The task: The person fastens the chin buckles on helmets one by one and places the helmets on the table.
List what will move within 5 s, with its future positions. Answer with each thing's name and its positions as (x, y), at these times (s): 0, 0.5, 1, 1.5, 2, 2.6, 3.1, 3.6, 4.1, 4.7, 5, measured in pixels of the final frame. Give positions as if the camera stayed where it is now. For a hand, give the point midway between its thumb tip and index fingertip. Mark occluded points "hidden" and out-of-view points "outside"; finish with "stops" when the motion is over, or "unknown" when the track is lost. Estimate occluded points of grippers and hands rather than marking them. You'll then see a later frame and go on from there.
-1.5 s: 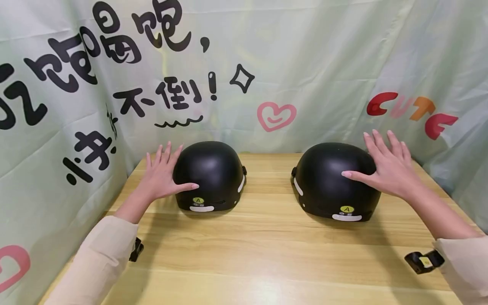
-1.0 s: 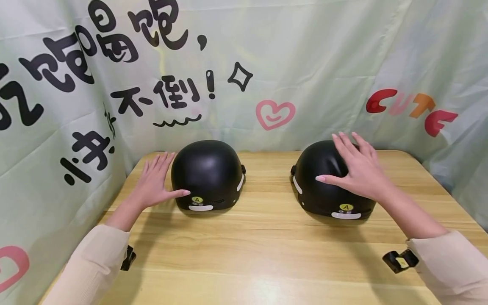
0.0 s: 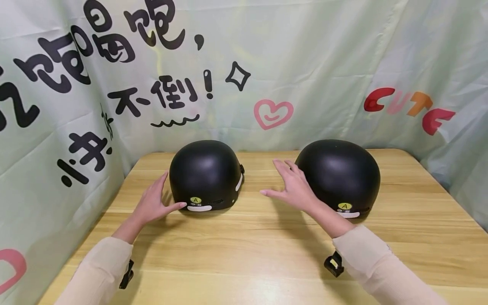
black helmet: (206, 175) (206, 175) (206, 175) (206, 175) (206, 175) (207, 176) (207, 175) (211, 174) (213, 171) (215, 164) (217, 159)
left hand: (178, 188) (179, 191) (178, 189) (177, 188) (178, 188) (178, 189) (178, 188) (179, 188) (182, 187) (183, 180) (183, 174)
right hand: (272, 176) (250, 183) (241, 188) (232, 189) (234, 188) (236, 187) (237, 184) (243, 181) (247, 178) (252, 169) (253, 167)

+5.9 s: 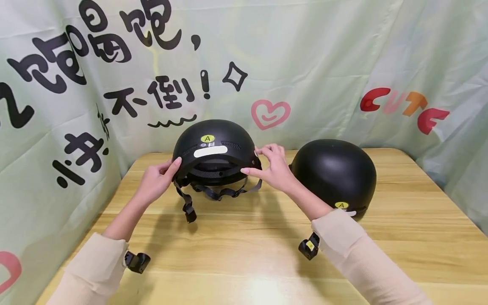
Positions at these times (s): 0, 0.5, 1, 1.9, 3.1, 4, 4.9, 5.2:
black helmet: (216, 154) (216, 154) (217, 155) (220, 162) (221, 171) (223, 168) stops
left hand: (181, 160) (178, 162) (181, 162) (181, 155) (186, 159) (192, 164) stops
right hand: (252, 162) (253, 158) (255, 155) (260, 149) (262, 150) (262, 149) (255, 167) (244, 176)

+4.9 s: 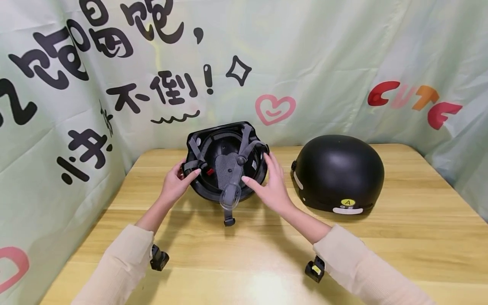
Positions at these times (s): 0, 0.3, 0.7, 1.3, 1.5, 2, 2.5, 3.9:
black helmet: (226, 163) (227, 162) (227, 162) (228, 161) (227, 162) (224, 162) (214, 164) (205, 167)
left hand: (195, 165) (194, 163) (195, 152) (215, 154) (218, 156) (217, 165) (209, 174) (203, 180)
right hand: (259, 164) (248, 173) stops

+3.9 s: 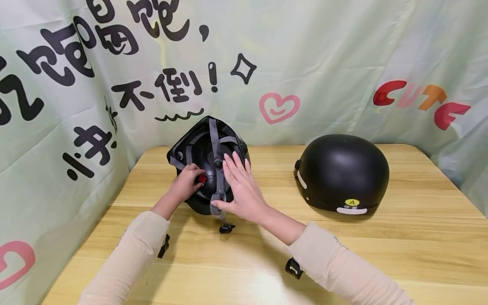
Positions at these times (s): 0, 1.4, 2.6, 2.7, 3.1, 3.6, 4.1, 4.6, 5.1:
black helmet: (209, 165) (225, 160) (233, 158) stops
left hand: (207, 178) (217, 161) (218, 156) stops
right hand: (221, 183) (239, 177) (245, 174) (243, 173) (228, 193) (231, 204) (227, 210) (224, 216) (226, 220)

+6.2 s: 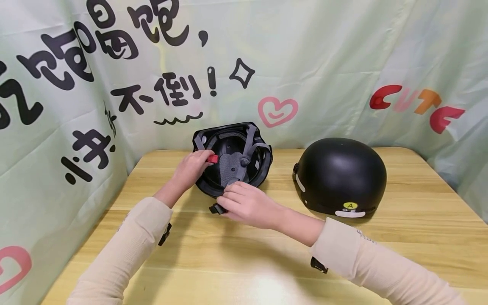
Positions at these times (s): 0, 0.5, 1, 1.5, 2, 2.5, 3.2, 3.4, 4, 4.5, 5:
left hand: (216, 158) (217, 158) (218, 158) (219, 158) (218, 157) (220, 156) (223, 160) (223, 162) (224, 167) stops
right hand: (221, 208) (228, 187) (234, 171) (234, 165) (234, 155) (231, 153) (233, 161) (233, 163) (236, 166) stops

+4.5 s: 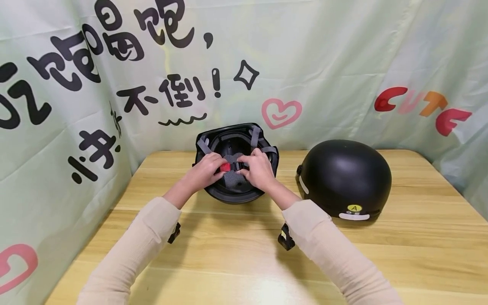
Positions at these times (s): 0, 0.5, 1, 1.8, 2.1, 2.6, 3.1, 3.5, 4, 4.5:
black helmet: (236, 164) (236, 163) (239, 164) (238, 159) (237, 160) (237, 159) (237, 160) (239, 165) (240, 175) (241, 177)
left hand: (229, 168) (230, 169) (233, 169) (233, 161) (225, 145) (200, 134) (204, 138) (208, 133) (206, 136) (213, 140)
right hand: (240, 166) (239, 168) (240, 169) (242, 161) (252, 140) (267, 126) unknown

